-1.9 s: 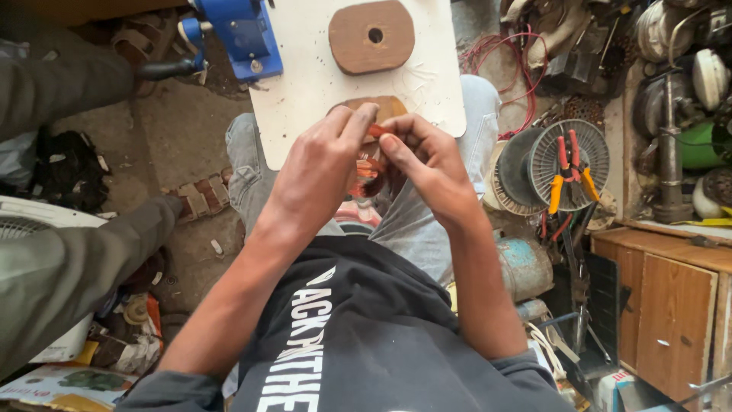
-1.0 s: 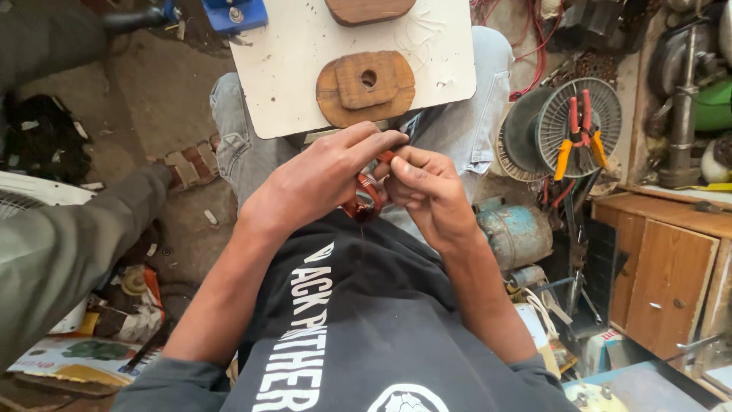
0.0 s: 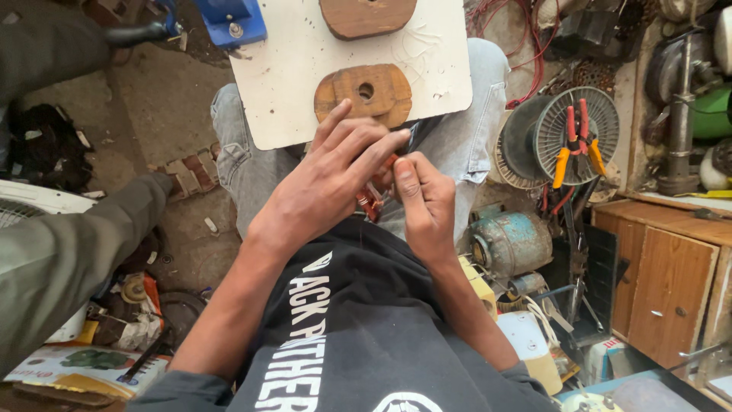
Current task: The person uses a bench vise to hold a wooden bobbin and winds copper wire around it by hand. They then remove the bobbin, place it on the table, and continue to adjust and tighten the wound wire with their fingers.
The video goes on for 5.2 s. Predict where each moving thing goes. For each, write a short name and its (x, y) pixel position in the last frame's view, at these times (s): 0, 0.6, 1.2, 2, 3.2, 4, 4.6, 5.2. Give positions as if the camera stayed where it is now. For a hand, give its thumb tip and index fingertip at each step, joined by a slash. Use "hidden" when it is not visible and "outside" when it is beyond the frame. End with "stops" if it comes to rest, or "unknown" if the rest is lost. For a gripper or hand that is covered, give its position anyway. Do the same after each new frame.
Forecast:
copper wire coil: (373, 191) (378, 182) (379, 167) (386, 175) (396, 202) (388, 305) (376, 312) (370, 160)
short white tie wire: hidden (436, 82) (443, 99) (382, 133) hidden hidden hidden (377, 126)
left hand: (363, 178)/(403, 132) (374, 190)/(374, 157) (373, 157)/(375, 139) (383, 150)/(380, 144) (391, 202)/(404, 174) (384, 296)/(389, 276) (358, 299)/(365, 275) (361, 145)/(364, 119)
right hand: (404, 164)/(388, 180) (420, 71)/(427, 64) (429, 84)/(441, 87) (397, 157)/(404, 157) (420, 155)/(420, 152) (399, 277)/(394, 266) (384, 288)/(382, 278) (384, 128)/(386, 122)

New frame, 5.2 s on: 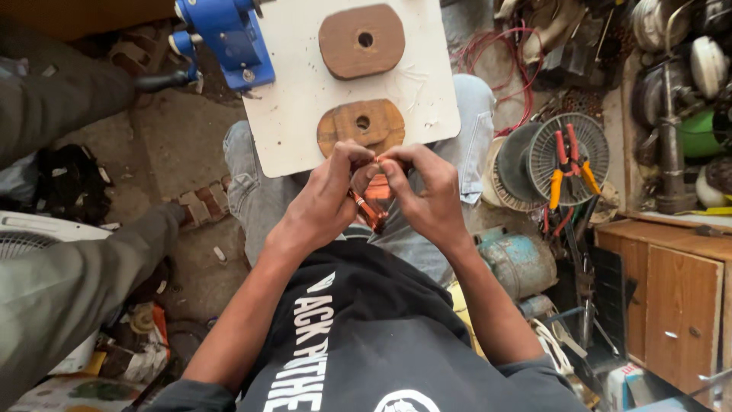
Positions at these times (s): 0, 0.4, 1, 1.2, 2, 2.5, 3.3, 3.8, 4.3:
copper wire coil: (373, 190) (382, 188) (376, 185) (374, 186) (372, 188) (359, 198) (359, 196) (355, 201) (361, 205)
left hand: (365, 177)/(366, 154) (372, 179)/(382, 159) (368, 169)/(373, 147) (372, 172)/(376, 152) (369, 175)/(383, 148) (366, 203)/(369, 159) (325, 184)/(344, 206) (330, 177)/(351, 194) (355, 172)/(361, 192)
right hand: (385, 161)/(387, 155) (390, 149)/(386, 152) (391, 155)/(386, 153) (390, 157)/(392, 157) (372, 206)/(382, 179) (369, 209)/(366, 179) (361, 216)/(420, 143) (356, 215)/(374, 161) (375, 187)/(364, 161)

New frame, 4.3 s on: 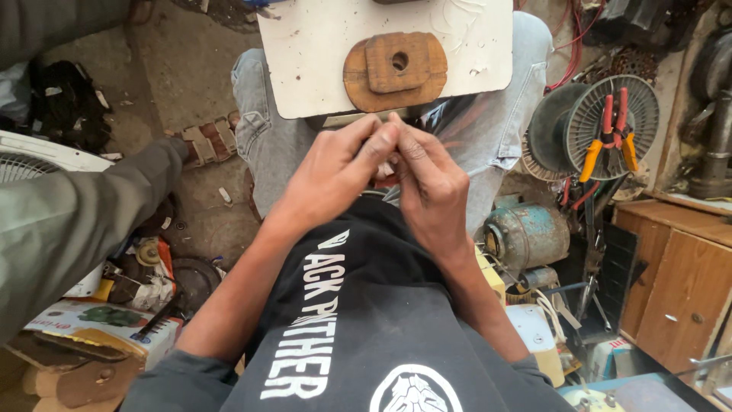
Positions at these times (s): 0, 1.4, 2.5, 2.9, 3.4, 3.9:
copper wire coil: (385, 168) (409, 146) (395, 127) (396, 132) (408, 160) (410, 144)
left hand: (384, 128)/(386, 153) (404, 138)/(400, 142) (393, 105)/(385, 104) (399, 121)/(398, 118) (420, 180)/(421, 145) (411, 135)/(404, 124)
right hand: (403, 149)/(396, 116) (401, 139)/(410, 122) (393, 148)/(408, 122) (411, 139)/(418, 129) (425, 136)/(418, 136) (453, 128)/(461, 120)

